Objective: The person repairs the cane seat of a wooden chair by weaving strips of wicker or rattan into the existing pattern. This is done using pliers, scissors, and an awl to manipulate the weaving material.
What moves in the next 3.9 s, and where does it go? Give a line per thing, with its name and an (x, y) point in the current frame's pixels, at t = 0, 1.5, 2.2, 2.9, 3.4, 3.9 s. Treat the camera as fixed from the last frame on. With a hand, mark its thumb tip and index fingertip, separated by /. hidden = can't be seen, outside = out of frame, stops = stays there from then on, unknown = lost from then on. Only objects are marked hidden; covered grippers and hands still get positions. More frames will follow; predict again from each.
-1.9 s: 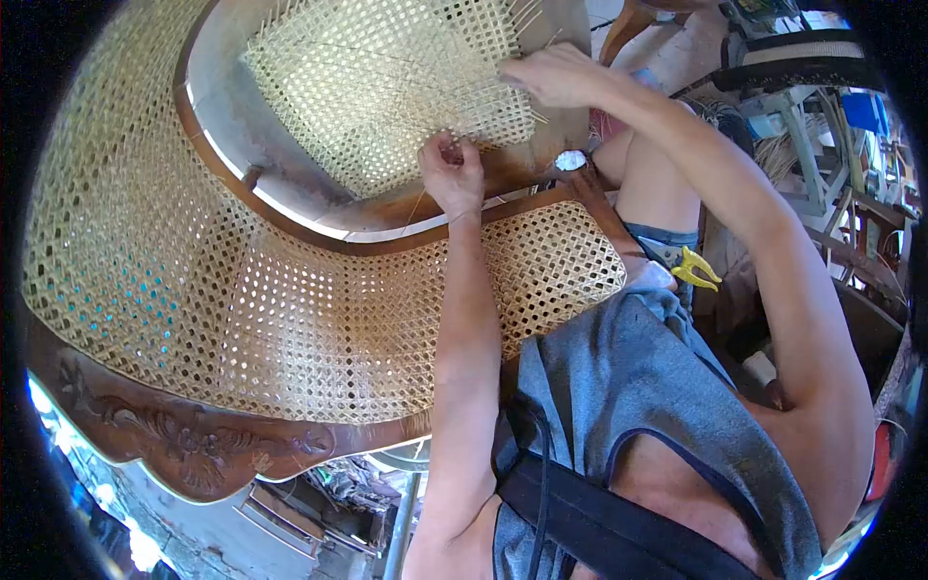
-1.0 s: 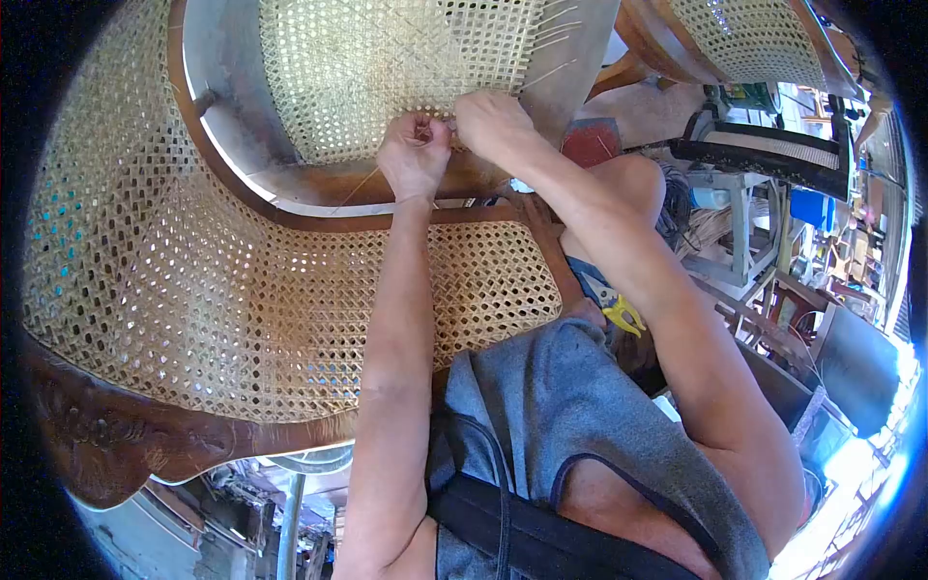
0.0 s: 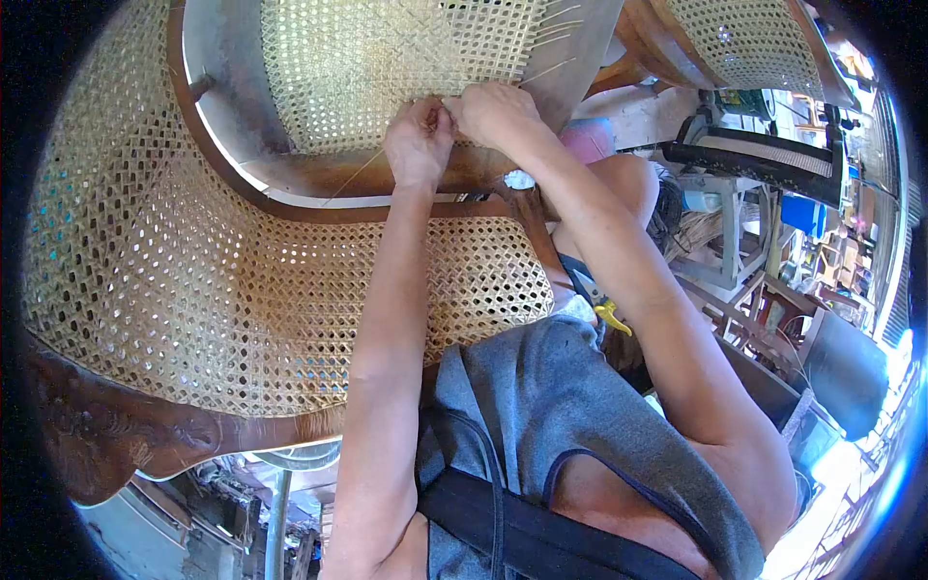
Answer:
metal weaving awl with pale blue handle: hidden (477, 96) hidden hidden hidden (536, 75)
thin rattan weaving strand: (445, 110) (469, 102) (535, 82) (464, 96) (477, 95) (526, 74)
left hand: (443, 110)/(440, 104) (461, 99)/(451, 96) (502, 95)/(493, 82) (454, 95)/(451, 97) (468, 98)/(463, 91) (510, 72)/(508, 67)
right hand: (468, 111)/(476, 111) (498, 103)/(499, 110) (569, 75)/(578, 99) (493, 99)/(490, 98) (502, 96)/(504, 95) (551, 77)/(564, 99)

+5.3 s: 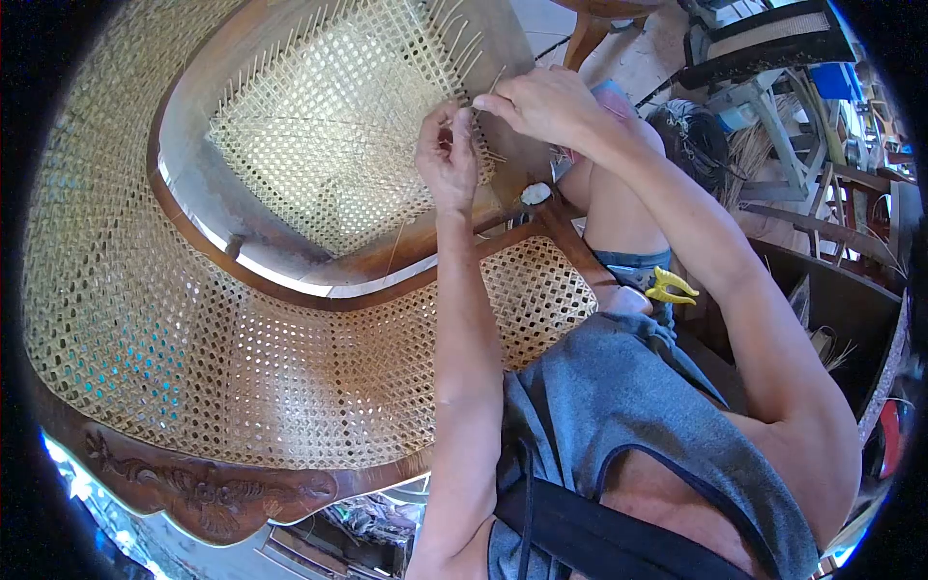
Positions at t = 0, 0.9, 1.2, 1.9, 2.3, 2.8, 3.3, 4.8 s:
thin rattan weaving strand: (470, 107) (447, 129) (479, 111) (451, 125) (454, 118) (468, 103) stops
left hand: (462, 116)/(458, 117) (447, 130)/(441, 129) (450, 127)/(442, 124) (441, 120)/(444, 126) (451, 120)/(450, 119) (467, 102)/(471, 100) (449, 110)/(456, 113) (448, 106)/(443, 102)
right hand: (483, 103)/(516, 105) (466, 121)/(474, 121) (491, 82)/(521, 93) (473, 119)/(475, 118) (475, 111)/(483, 109) (482, 94)/(509, 98) (487, 108)/(491, 104) (486, 103)/(499, 111)

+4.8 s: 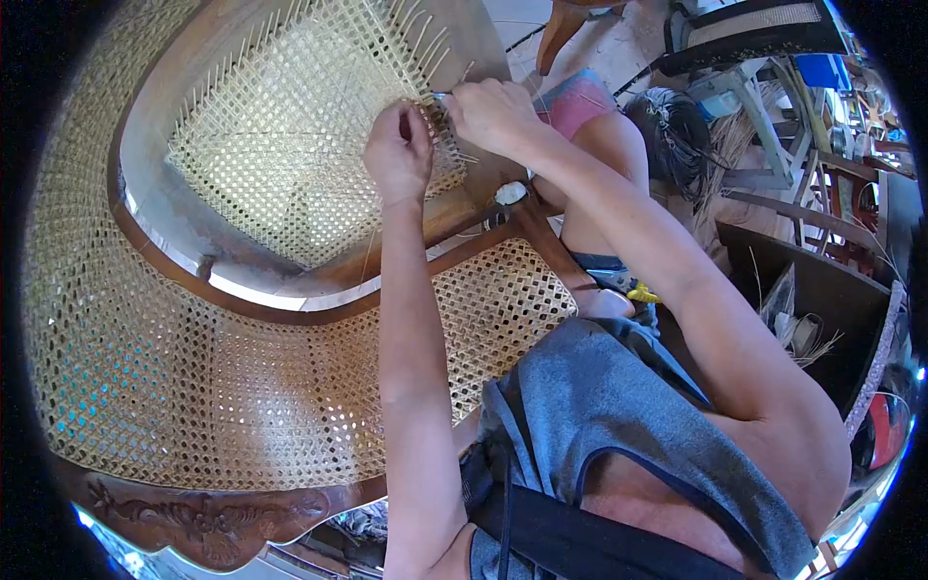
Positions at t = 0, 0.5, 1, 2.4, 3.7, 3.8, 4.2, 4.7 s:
yellow-handled snips: (638, 291) (638, 291) (638, 291) (638, 291) (626, 288) (639, 281) (448, 240) (446, 248)
metal weaving awl with pale blue handle: (441, 97) (437, 76) (561, 171) (431, 276) (358, 245) (358, 246) (354, 245) (346, 257)
thin rattan weaving strand: (432, 104) (447, 111) (437, 130) (437, 130) (437, 130) (437, 130) (437, 130) hidden
short piece of rattan strand: hidden hidden (367, 261) (367, 261) hidden hidden (369, 240) hidden
left hand: (414, 109)/(408, 104) (428, 122)/(410, 114) (587, 189)/(577, 154) (455, 277)/(456, 267) (369, 241)/(360, 246) (376, 246)/(367, 250) (369, 245)/(371, 246) (356, 246)/(363, 245)
right hand: (454, 104)/(468, 111) (436, 76)/(464, 86) (546, 139)/(551, 148) (444, 66)/(441, 54) (642, 314)/(625, 273) (654, 303)/(627, 268) (421, 245)/(408, 239) (407, 255)/(409, 247)

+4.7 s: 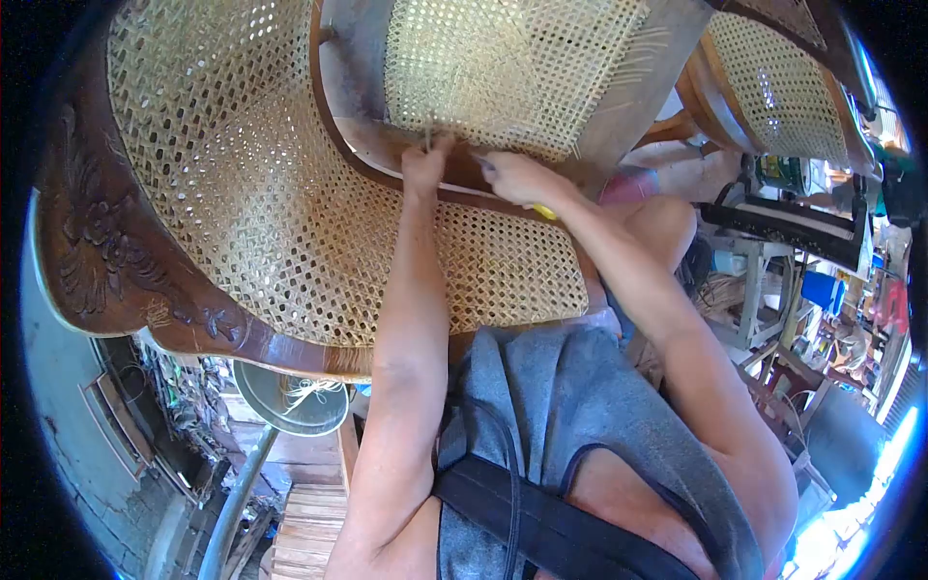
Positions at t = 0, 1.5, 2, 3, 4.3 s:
yellow-handled snips: (522, 194) (632, 338) stops
metal weaving awl with pale blue handle: (428, 141) (446, 141) (441, 139) (430, 147) (622, 147)
short piece of rattan strand: hidden hidden (460, 139) (460, 148) (573, 164)
left hand: (447, 139)/(447, 144) (460, 145)/(458, 152) (462, 143)/(451, 152) (451, 150)/(446, 158) (538, 172)/(537, 177)
right hand: (493, 174)/(492, 172) (477, 146)/(470, 138) (474, 149)/(474, 141) (469, 137)/(470, 134) (609, 156)/(610, 157)

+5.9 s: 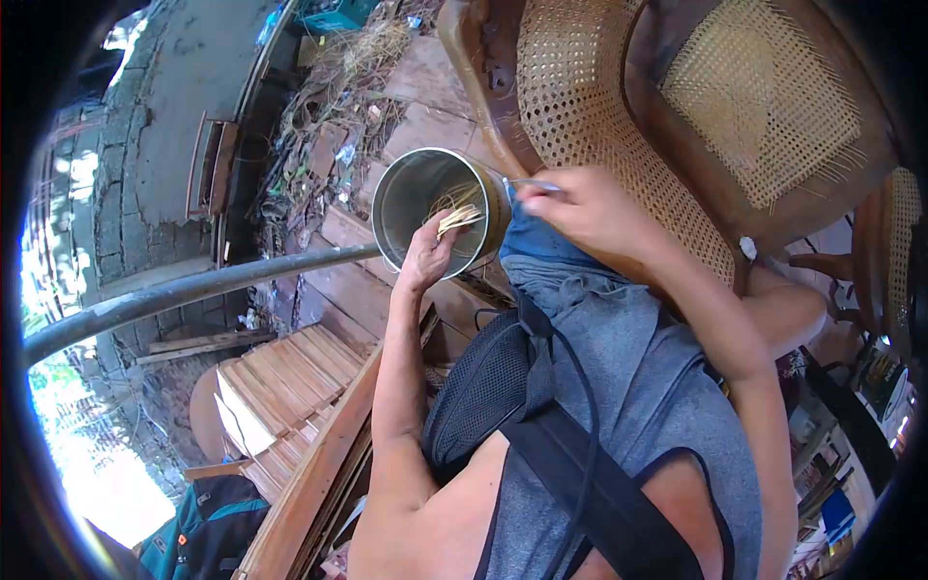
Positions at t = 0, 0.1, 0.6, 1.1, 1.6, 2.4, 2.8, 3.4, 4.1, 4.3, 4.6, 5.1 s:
metal weaving awl with pale blue handle: (539, 186) (502, 201) (800, 133) (891, 295) hidden hidden hidden (895, 353) (832, 276) (859, 300) (881, 347) (859, 357)
white lump of wax: (748, 248) (748, 248) (748, 248) (748, 248) (748, 248) (748, 248) (748, 248) (777, 249) (819, 252) (850, 268) (887, 320) (860, 331)
long rattan strand: hidden hidden (636, 171) (836, 284) (900, 355) (905, 275) (885, 253) (823, 198) (835, 209) (851, 262) (870, 275) (844, 299)
left hand: (458, 226)/(467, 217) (463, 227)/(473, 217) (435, 219)/(443, 200) (434, 215)/(423, 187) (892, 341)/(892, 333) (832, 139)/(820, 133) (815, 141)/(807, 138) (814, 198)/(822, 195) (829, 208)/(829, 210) (845, 261)/(840, 259) (818, 241)/(812, 243) (808, 272)/(799, 269)
right hand: (536, 204)/(534, 197) (499, 220)/(502, 210) (778, 145)/(753, 148) unknown

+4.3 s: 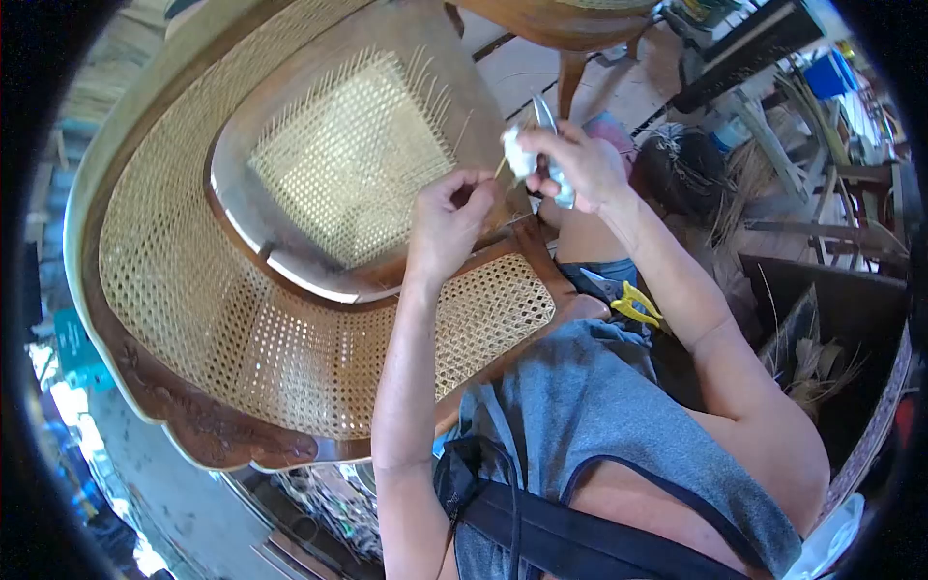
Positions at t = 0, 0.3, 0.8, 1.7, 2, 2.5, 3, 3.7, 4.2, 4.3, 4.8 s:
metal weaving awl with pale blue handle: (554, 152) (635, 87) (633, 153) (577, 167) (632, 119) (621, 152) (613, 125) (563, 162) (634, 80) (658, 67) (529, 183)
white lump of wax: (518, 151) (604, 64) (606, 135) (558, 170) (616, 114) (599, 133) (597, 127) (535, 161) (617, 79) (645, 68) (496, 166)
long rattan strand: (500, 167) (524, 125) (544, 189) (548, 212) (597, 197) (631, 90) (577, 193) (524, 204) (543, 208) (503, 233) (482, 229)
left hand: (495, 183)/(497, 182) (464, 232)/(470, 232) (497, 252)/(498, 254) (551, 233)/(547, 230) (570, 298)/(566, 297) (463, 328)/(433, 282) (563, 252)/(563, 247) (484, 247)/(458, 203) (447, 378)/(446, 371) (322, 449)/(327, 444) (447, 242)/(442, 228)
right hand: (526, 134)/(516, 147) (624, 53)/(596, 46) (615, 127)/(599, 123) (546, 173)/(565, 164) (609, 114)/(615, 116) (589, 143)/(598, 137) (582, 124)/(601, 124) (524, 175)/(537, 158) (608, 77)/(629, 76) (636, 66)/(655, 63) (483, 178)/(498, 164)

